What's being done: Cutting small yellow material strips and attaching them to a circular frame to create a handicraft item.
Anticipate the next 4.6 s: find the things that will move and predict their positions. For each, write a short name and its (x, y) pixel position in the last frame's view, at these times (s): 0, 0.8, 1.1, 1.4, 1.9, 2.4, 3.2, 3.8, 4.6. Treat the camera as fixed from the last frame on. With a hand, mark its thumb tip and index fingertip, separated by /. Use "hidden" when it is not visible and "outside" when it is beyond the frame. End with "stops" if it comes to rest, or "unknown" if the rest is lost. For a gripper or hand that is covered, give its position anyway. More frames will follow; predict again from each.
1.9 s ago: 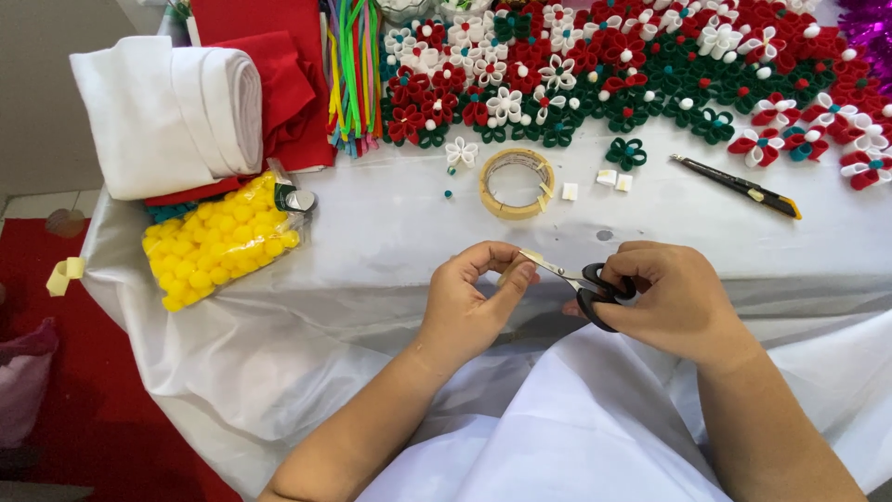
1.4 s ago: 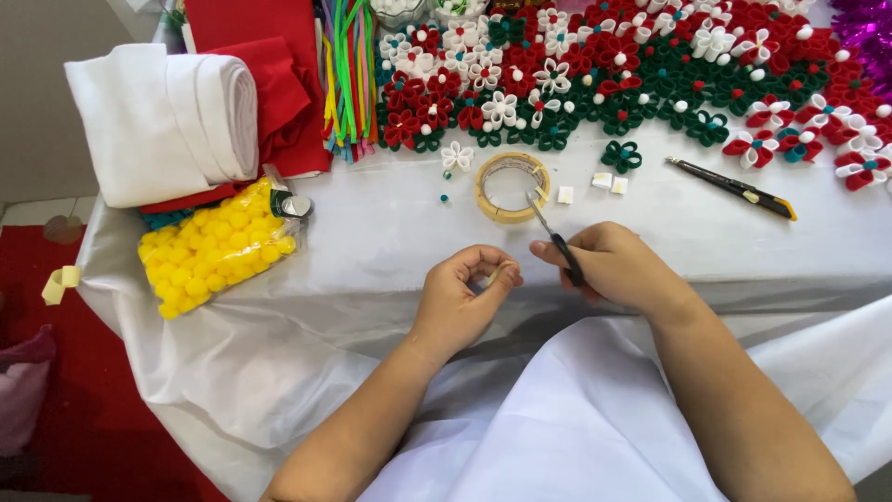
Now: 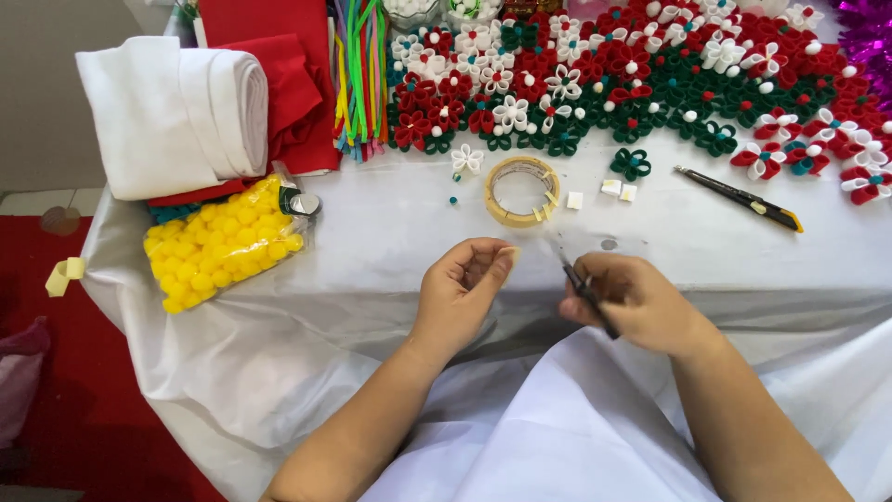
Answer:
black-handled scissors: (577, 283) (576, 299) (572, 299) (573, 298) (574, 303) (573, 279) (553, 246) (632, 226) (648, 219)
small yellow tape strip: (509, 251) (514, 263) (520, 264) (521, 265) (521, 266) hidden hidden (493, 210) (533, 238)
left hand: (510, 258)/(512, 250) (519, 269)/(501, 230) (523, 271)/(504, 231) (524, 276)/(507, 234) (524, 277)/(507, 234) (512, 272)/(496, 238) (503, 268)/(490, 241) (488, 232)/(501, 219) (518, 215)/(544, 152)
right hand: (559, 301)/(568, 300) (555, 326)/(593, 319) (551, 328)/(589, 322) (552, 323)/(589, 323) (559, 323)/(592, 324) (559, 297)/(593, 318) (560, 218)/(554, 270) (653, 230)/(585, 252) (676, 216)/(608, 247)

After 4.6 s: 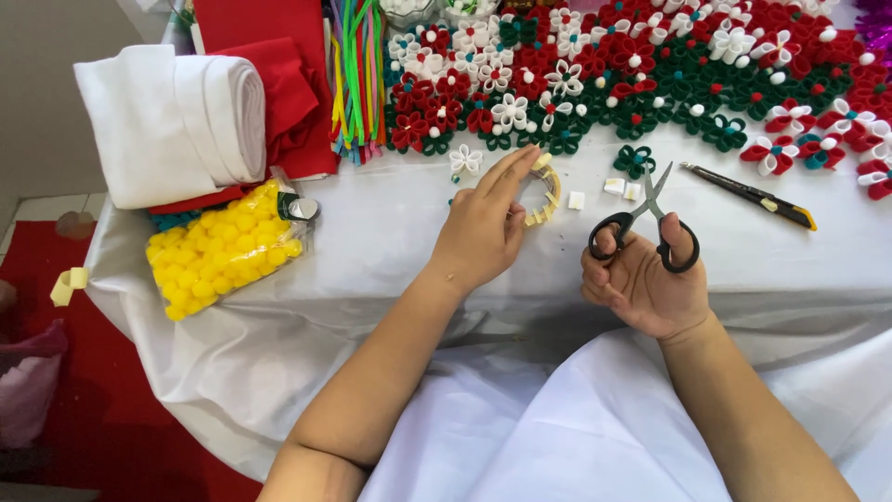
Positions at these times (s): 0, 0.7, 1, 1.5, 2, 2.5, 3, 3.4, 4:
black-handled scissors: (647, 219) (683, 257) (683, 271) (623, 317) (614, 346) (605, 348) (608, 344) (551, 258) (541, 257)
small yellow tape strip: (524, 242) (573, 281) (582, 301) (554, 268) (551, 270) (560, 280) (546, 282) (488, 242) (484, 241)
folded yellow tape strip: (541, 160) (556, 204) (566, 222) (510, 189) (506, 186) (518, 193) (514, 192) (458, 178) (457, 182)
left hand: (514, 216)/(538, 151) (544, 287)/(544, 189) (566, 313)/(554, 204) (522, 280)/(498, 186) (527, 286)/(488, 178) (538, 292)/(501, 185) (532, 283)/(498, 182) (481, 248)/(448, 175) (478, 246)/(447, 178)
right hand: (677, 216)/(606, 248) (612, 307)/(653, 244) (605, 312)/(660, 256) (599, 356)/(601, 346) (587, 390)/(611, 384) (573, 382)/(631, 382) (572, 376)/(638, 381) (536, 258)/(558, 305) (521, 247)/(545, 296)

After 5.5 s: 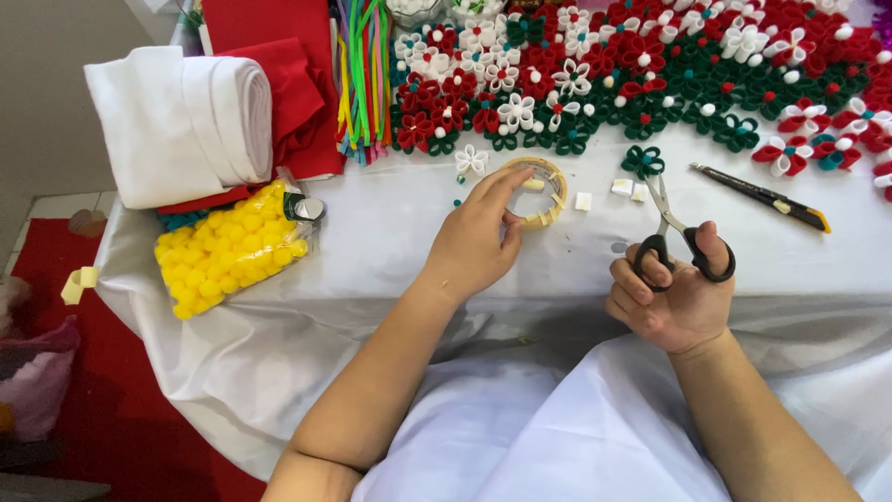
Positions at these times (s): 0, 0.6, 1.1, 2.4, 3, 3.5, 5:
black-handled scissors: (673, 234) (667, 236) (665, 241) (615, 311) (612, 311) (639, 291) (582, 289)
tape roll (circular frame): (531, 192) (537, 189) (528, 190) (528, 190) (528, 190) (528, 190) (554, 222)
folded yellow tape strip: (532, 183) (529, 167) (517, 199) (558, 272) (554, 270) (455, 174) hidden
left hand: (511, 226)/(531, 175) (516, 217)/(530, 158) (514, 204)/(512, 175) (559, 282)/(533, 228) (554, 282)/(525, 234) (469, 216)/(494, 211) (552, 260)/(539, 239)
right hand: (706, 226)/(667, 287) (700, 232)/(658, 291) (692, 250)/(629, 282) (585, 352)/(646, 340) (585, 347)/(650, 341) (621, 318)/(673, 331) (609, 272)/(585, 337)

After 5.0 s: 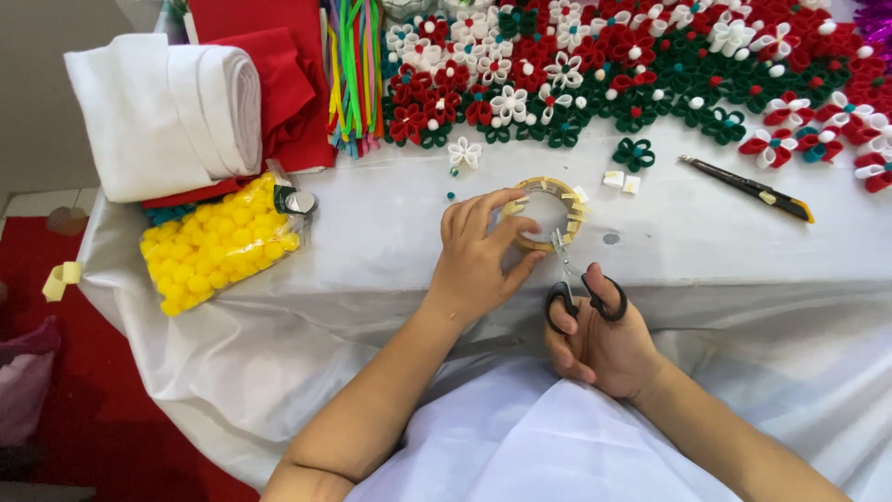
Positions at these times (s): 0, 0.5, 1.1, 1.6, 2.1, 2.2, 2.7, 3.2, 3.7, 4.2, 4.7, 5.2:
black-handled scissors: (574, 280) (600, 289) (604, 294) (598, 292) (604, 302) (606, 303) (602, 303) (584, 286) (568, 286) (574, 277) (585, 297) (586, 312)
folded yellow tape strip: hidden (518, 241) (542, 255) (549, 271) (551, 281) (552, 282) (552, 286) (499, 243) (484, 237) (486, 239) (489, 240) (526, 273)
left hand: (545, 251)/(533, 231) (518, 235)/(493, 189) (535, 254)/(501, 190) (547, 264)/(519, 211) (545, 281)/(519, 220) (544, 285)/(519, 224) (547, 281)/(523, 228) (496, 238)/(485, 199) (481, 237)/(474, 203) (483, 239)/(472, 201) (485, 241)/(459, 192) (525, 277)/(491, 210)
right hand: (601, 263)/(577, 328) (603, 301)/(582, 340) (583, 323)/(635, 315) (584, 322)/(634, 315) (591, 330)/(647, 330) (594, 329)/(652, 332) (595, 326)/(658, 335) (559, 284)/(588, 322) (541, 280)/(570, 324) (594, 254)/(586, 315) (613, 273)/(584, 348) (565, 344)/(605, 330)

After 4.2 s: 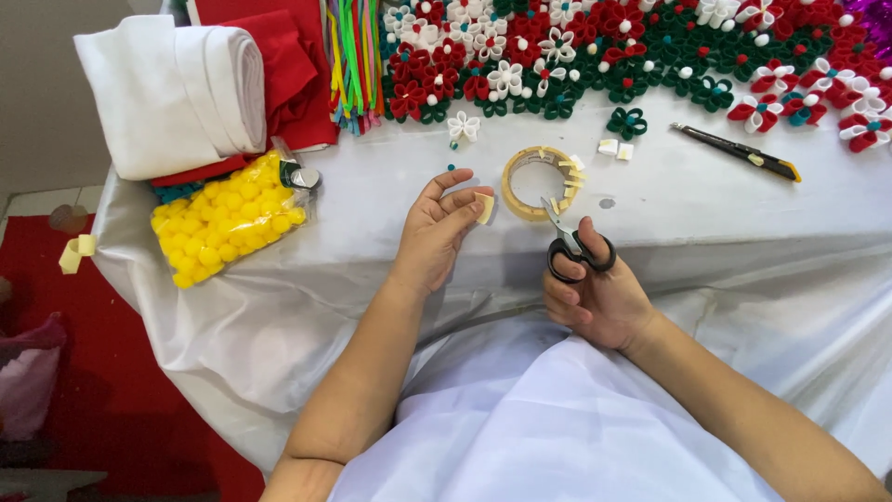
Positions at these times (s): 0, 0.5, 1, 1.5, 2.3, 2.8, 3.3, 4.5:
black-handled scissors: (570, 240) (581, 257) (582, 270) (581, 269) (594, 261) (598, 268) (584, 259) (602, 261)
folded yellow tape strip: (484, 208) (487, 209) (523, 235) (538, 247) hidden hidden hidden (524, 215)
left hand: (481, 207)/(469, 172) (484, 209)/(457, 164) (523, 238)/(488, 176) (538, 244)/(496, 187) (504, 234)/(503, 197) (509, 217)/(510, 198) (549, 222)/(531, 211) (514, 218)/(506, 169)
right hand: (589, 217)/(582, 275) (607, 232)/(581, 306) (563, 300)/(601, 287) (571, 296)/(617, 289) (597, 284)/(649, 289) (593, 287)/(648, 298) (568, 270)/(599, 308) (608, 266)/(599, 311)

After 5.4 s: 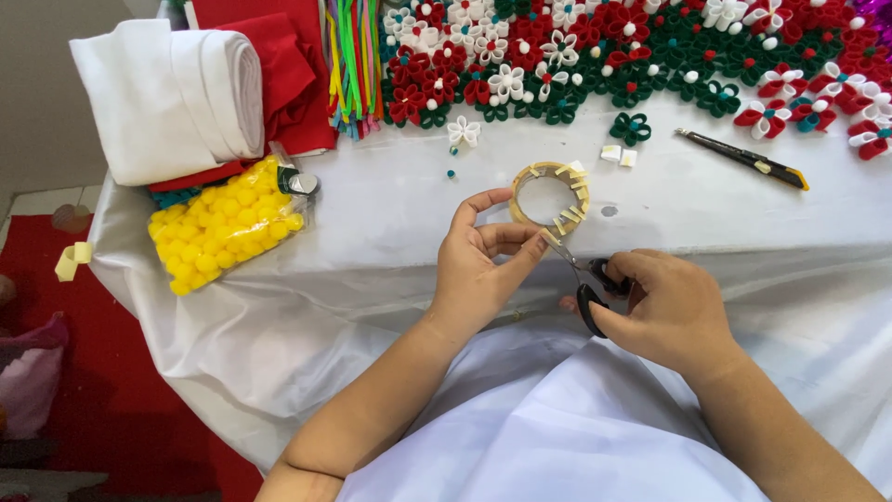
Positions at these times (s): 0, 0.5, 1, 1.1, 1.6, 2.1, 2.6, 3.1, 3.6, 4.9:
black-handled scissors: (584, 276) (588, 276) (588, 277) (587, 277) (587, 278) (586, 276) (581, 279) (577, 264) (589, 271) (569, 344)
folded yellow tape strip: (548, 238) (547, 235) (547, 237) (547, 237) (547, 237) (547, 236) (536, 308) (534, 356) hidden (457, 232)
left hand: (545, 240)/(514, 197) (542, 237)/(511, 199) (542, 240)/(513, 201) (542, 241)/(514, 201) (541, 242)/(515, 204) (539, 240)/(513, 204) (530, 313)/(544, 281) (525, 390)/(556, 346) (504, 324)/(539, 305) (529, 264)/(459, 199)
right hand: (575, 304)/(624, 301) (579, 306)/(638, 306) (581, 304)/(637, 306) (580, 304)/(635, 307) (579, 304)/(636, 306) (597, 302)/(641, 309) (560, 280)/(592, 319) (580, 241)/(589, 307) (611, 253)/(589, 322) (539, 369)/(601, 357)

